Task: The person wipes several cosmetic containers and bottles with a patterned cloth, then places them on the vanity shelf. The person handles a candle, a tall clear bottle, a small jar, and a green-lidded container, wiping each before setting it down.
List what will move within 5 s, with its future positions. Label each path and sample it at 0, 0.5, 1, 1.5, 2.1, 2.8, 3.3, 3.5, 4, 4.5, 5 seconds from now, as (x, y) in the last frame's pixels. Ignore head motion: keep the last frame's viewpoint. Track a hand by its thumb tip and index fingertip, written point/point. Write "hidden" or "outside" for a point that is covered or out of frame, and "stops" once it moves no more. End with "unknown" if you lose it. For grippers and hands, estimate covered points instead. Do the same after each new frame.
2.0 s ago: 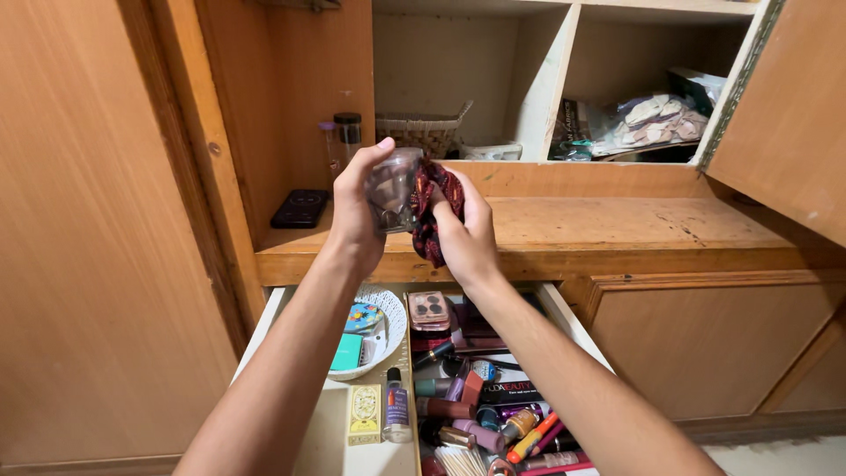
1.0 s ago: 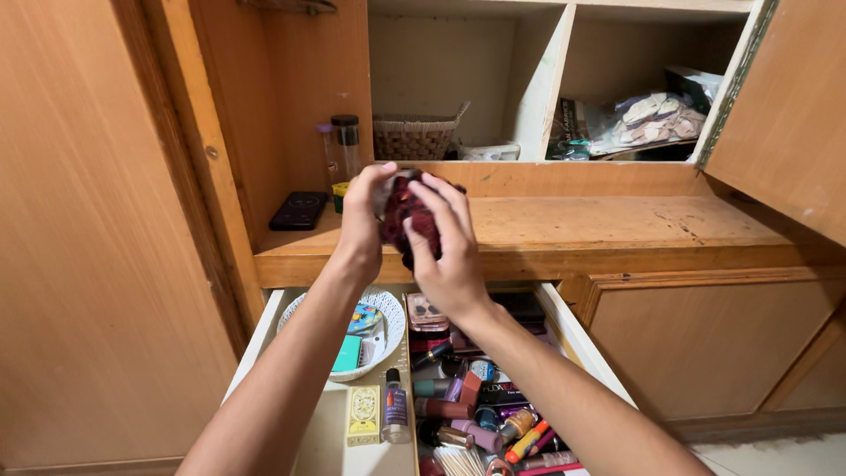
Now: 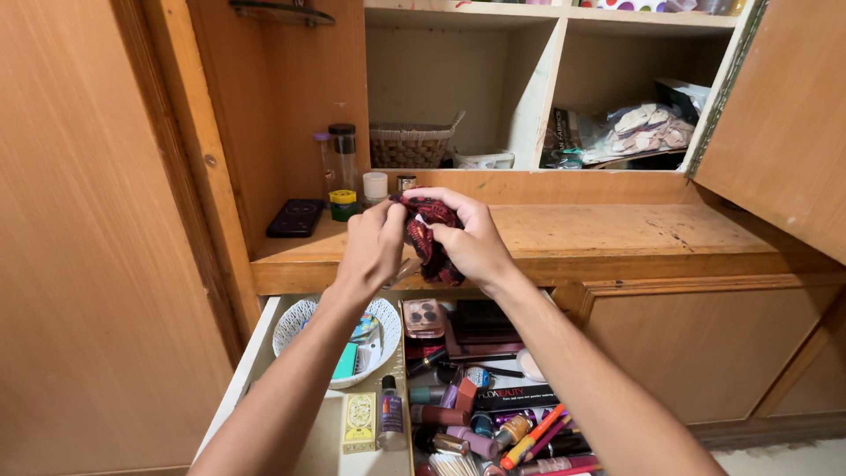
clear plastic lidded container: (403, 251) (395, 248) (381, 230) (384, 233) (369, 221) (389, 224) (396, 226) (398, 219) (380, 212) (386, 219) (391, 230)
dark red patterned cloth: (428, 235) (418, 238) (422, 223) (417, 227) (454, 222) (441, 222) (451, 210) (443, 227) (419, 229) (439, 228) (439, 235)
left hand: (396, 205)/(402, 221) (394, 222)/(386, 208) (340, 195)/(371, 201) (350, 195)/(381, 200) (326, 190)/(364, 196) (352, 201)/(395, 194) (355, 193)/(393, 197) (353, 187)/(393, 193) (334, 191)/(371, 190) (350, 192)/(388, 185) (350, 196)/(388, 200)
right hand: (428, 229)/(409, 201) (421, 233)/(401, 208) (433, 216)/(418, 204) (435, 212)/(415, 205) (461, 220)/(469, 205) (439, 222)/(440, 203) (450, 214)/(461, 181) (437, 214)/(427, 207) (402, 227)/(403, 185) (424, 211)/(419, 201) (422, 212)/(421, 203)

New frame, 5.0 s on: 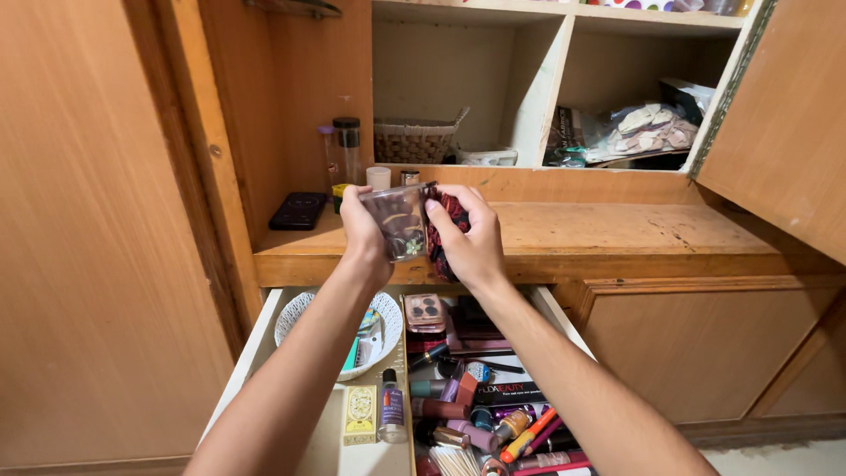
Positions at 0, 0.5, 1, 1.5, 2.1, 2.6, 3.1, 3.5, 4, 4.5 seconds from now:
clear plastic lidded container: (398, 222) (408, 227) (405, 212) (429, 234) (436, 239) (410, 214) (411, 233) (410, 306) (383, 269) (389, 263)
dark red patterned cloth: (447, 227) (452, 236) (454, 227) (451, 217) (456, 222) (441, 215) (433, 250) (435, 286) (430, 284) (415, 319)
left hand: (358, 187)/(396, 192) (367, 182)/(402, 196) (361, 167)/(387, 179) (408, 187)/(410, 203) (409, 194)/(416, 211) (376, 167)/(405, 177) (395, 186)/(382, 205) (426, 273)/(418, 265) (362, 232)/(385, 249) (354, 240)/(374, 241)
right hand: (431, 204)/(430, 196) (435, 218)/(437, 201) (445, 214)/(446, 202) (441, 200)/(437, 191) (446, 202)/(440, 193) (450, 182)/(438, 190) (442, 220)/(436, 215) (440, 263)/(436, 257) (425, 274)/(435, 245) (435, 277)/(414, 283)

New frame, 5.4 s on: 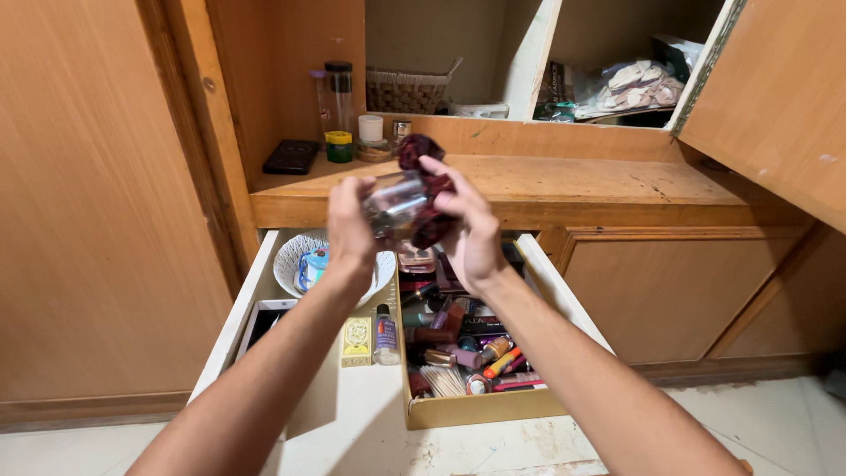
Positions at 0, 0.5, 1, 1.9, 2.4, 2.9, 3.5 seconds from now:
dark red patterned cloth: (428, 192) (466, 175) (438, 198) (407, 233) (410, 239) (435, 197) (441, 247)
left hand: (360, 181)/(372, 185) (347, 178)/(375, 194) (360, 188)/(377, 194) (345, 182)/(363, 190) (361, 180)/(372, 188) (386, 197)/(358, 195) (374, 188)/(385, 193)
right hand: (446, 200)/(423, 162) (467, 182)/(459, 153) (443, 200)/(438, 188) (416, 239)/(403, 205) (425, 209)/(407, 207) (426, 204)/(431, 182) (443, 214)/(418, 219)

